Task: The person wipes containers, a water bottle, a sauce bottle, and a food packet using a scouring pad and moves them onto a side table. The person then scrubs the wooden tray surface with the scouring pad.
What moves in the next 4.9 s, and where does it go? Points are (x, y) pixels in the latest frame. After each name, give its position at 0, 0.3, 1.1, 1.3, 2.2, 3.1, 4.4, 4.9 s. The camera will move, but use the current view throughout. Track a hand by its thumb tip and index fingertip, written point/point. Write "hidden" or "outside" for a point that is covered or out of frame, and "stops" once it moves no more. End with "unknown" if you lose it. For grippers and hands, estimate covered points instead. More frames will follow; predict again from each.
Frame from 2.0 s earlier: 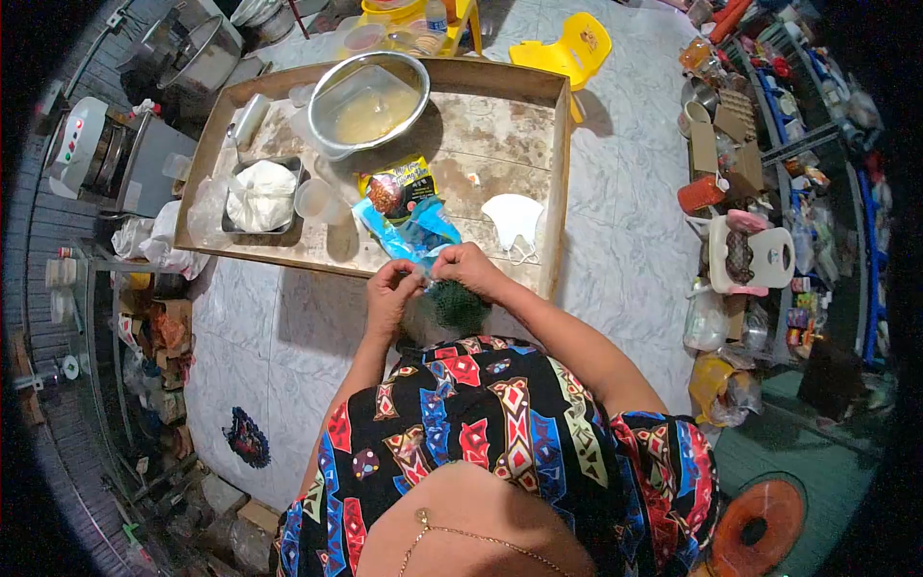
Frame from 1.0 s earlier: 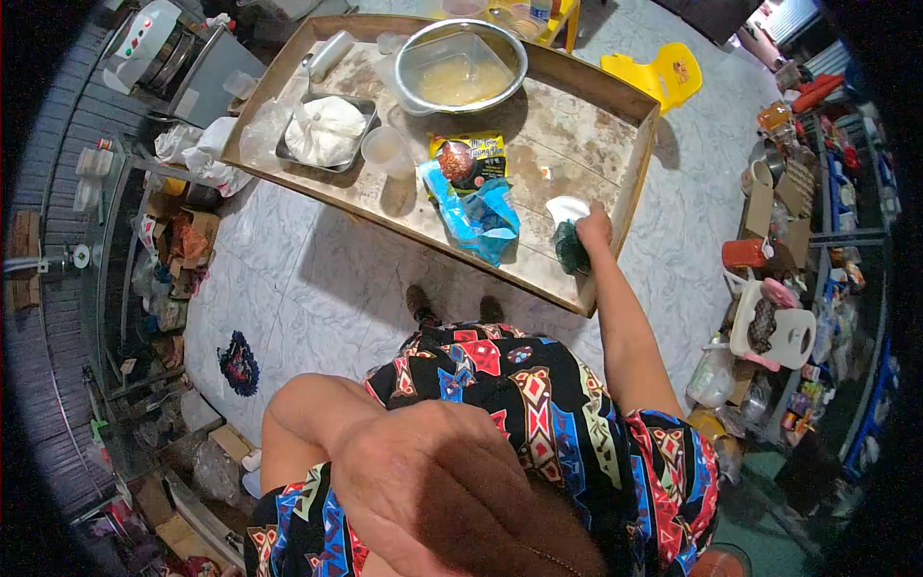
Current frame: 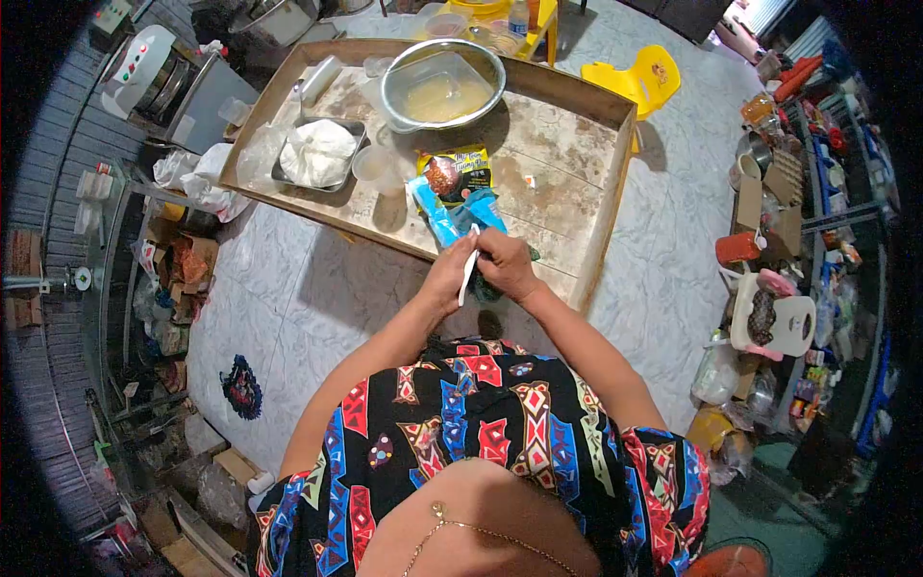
green mesh scouring pad: (487, 286) (475, 295) (579, 194) (569, 186) (450, 304) (520, 261) (676, 386) (765, 330)
white face mask: (469, 267) (453, 269) (365, 320) (376, 308) (410, 292) (381, 343) (553, 331) hidden
blue plastic wrapper: (456, 213) (456, 213) (456, 213) (456, 213) (456, 213) (480, 221) (689, 336) (766, 295)
small white scrap: (529, 180) (529, 180) hidden hidden (414, 263) hidden hidden hidden
left hand: (467, 232)/(485, 235) (448, 249)/(452, 247) (362, 304)/(363, 296) (373, 291)/(376, 280) (406, 263)/(417, 261) (380, 321)/(384, 313) (549, 280)/(547, 296) (667, 250)/(653, 252)
right hand: (479, 254)/(476, 245) (462, 270)/(458, 257) (538, 187)/(542, 189) (528, 185)/(532, 186) (426, 278)/(435, 271) (497, 227)/(499, 209) (699, 354)/(707, 344) (775, 306)/(780, 302)

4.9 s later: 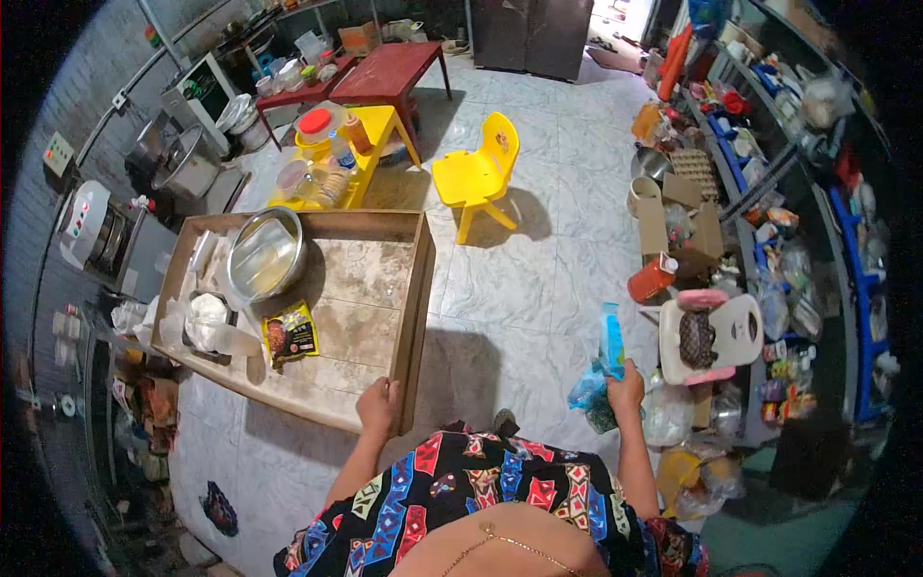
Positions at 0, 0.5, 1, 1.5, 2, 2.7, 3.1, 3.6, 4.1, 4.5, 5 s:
green mesh scouring pad: (601, 413) (565, 281) (492, 154) (406, 92) (378, 97) (414, 81) (485, 114) (432, 149) (386, 233) (379, 219) (371, 174)
white face mask: hidden hidden hidden (424, 320) (489, 251) (342, 294) (335, 313) (328, 332) (374, 287) (384, 267) (350, 261)
blue plastic wrapper: (600, 368) (555, 244) (474, 136) (392, 87) (364, 91) (371, 103) stops
yellow and black noodle packet: (290, 333) (290, 333) (290, 333) (290, 333) (290, 333) (290, 333) (302, 331) (310, 336) (364, 288) (362, 258) (363, 243)
left hand: (396, 383)/(389, 386) (384, 382)/(379, 390) (386, 360)/(381, 369) (401, 316)/(402, 316) (466, 263)/(465, 266) (313, 283)/(313, 299) (288, 307)/(293, 332) (304, 327)/(308, 335) (350, 291)/(351, 289) (358, 255)/(365, 258) (345, 236)/(344, 240)
right hand: (613, 378)/(622, 369) (557, 253)/(558, 233) (478, 134)/(474, 126) (395, 80)/(393, 78) (364, 87)/(365, 86) (394, 75)/(394, 74) (472, 110)/(472, 111) (407, 150)/(408, 152) (351, 240)/(358, 246) (352, 226)/(348, 229) (348, 187)/(340, 194)

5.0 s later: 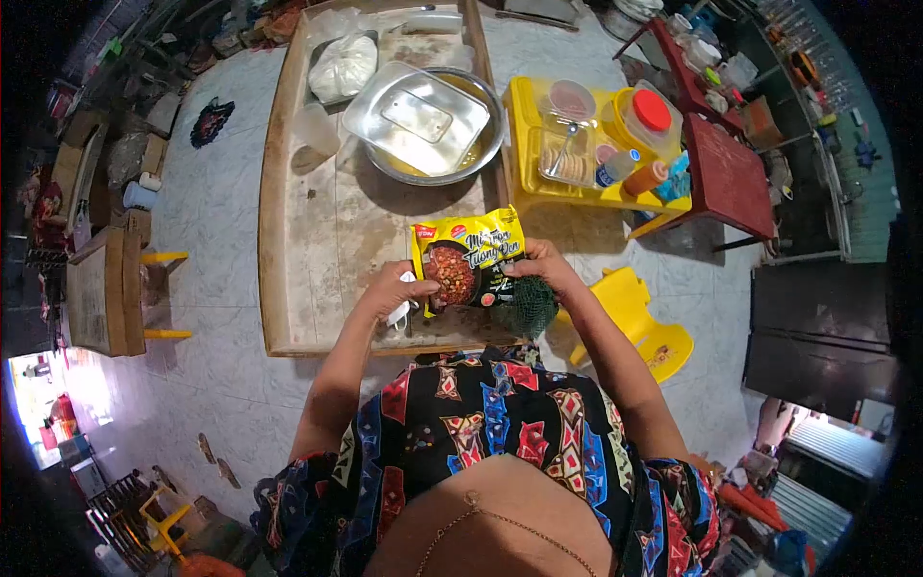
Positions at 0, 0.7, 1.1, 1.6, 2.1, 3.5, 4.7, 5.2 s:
green mesh scouring pad: (531, 304) (569, 315) (645, 308) (686, 271) (677, 241) (598, 186) (521, 308) (499, 232)
white face mask: (399, 307) (459, 290) (505, 287) (556, 284) (601, 281) (488, 404) (296, 378) (290, 383)
yellow and black noodle packet: (467, 261) (513, 266) (587, 242) (636, 237) (630, 209) (596, 142) (569, 150) (569, 150)
left hand: (433, 287)/(433, 280) (497, 276)/(499, 259) (583, 251)/(596, 226) (649, 235)/(655, 220) (601, 240)/(588, 234) (460, 377)/(469, 376) (279, 342)/(275, 350) (273, 347)/(271, 353)
right hand: (506, 273)/(495, 257) (550, 274)/(541, 262) (660, 250)/(631, 261) (688, 235)/(677, 228) (684, 203)/(671, 201) (606, 152)/(593, 156) (517, 315)/(527, 288) (496, 226)/(504, 214)

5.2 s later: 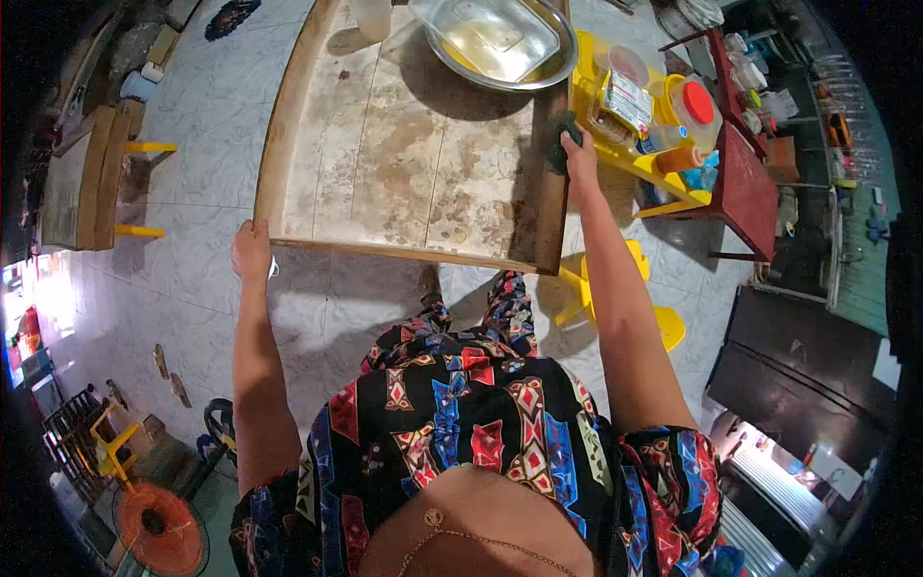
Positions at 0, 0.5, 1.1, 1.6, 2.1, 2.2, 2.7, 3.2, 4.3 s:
green mesh scouring pad: (562, 141) (547, 277) (455, 149) (360, 138) (372, 95) (384, 63) (305, 192) (391, 180) (363, 174)
left hand: (263, 217)/(256, 227) (264, 214)/(258, 224) (255, 215)/(249, 225) (249, 214)/(245, 225) (243, 218)/(240, 231) (241, 218)/(240, 230) (246, 219)/(242, 227) stops
right hand: (564, 133)/(570, 126) (554, 260)/(537, 253) (466, 126)/(465, 125) (368, 154)/(359, 136) (386, 94)/(383, 86) (391, 82)/(396, 73) (325, 194)/(314, 179) (419, 197)/(404, 185) (387, 180)/(370, 172)

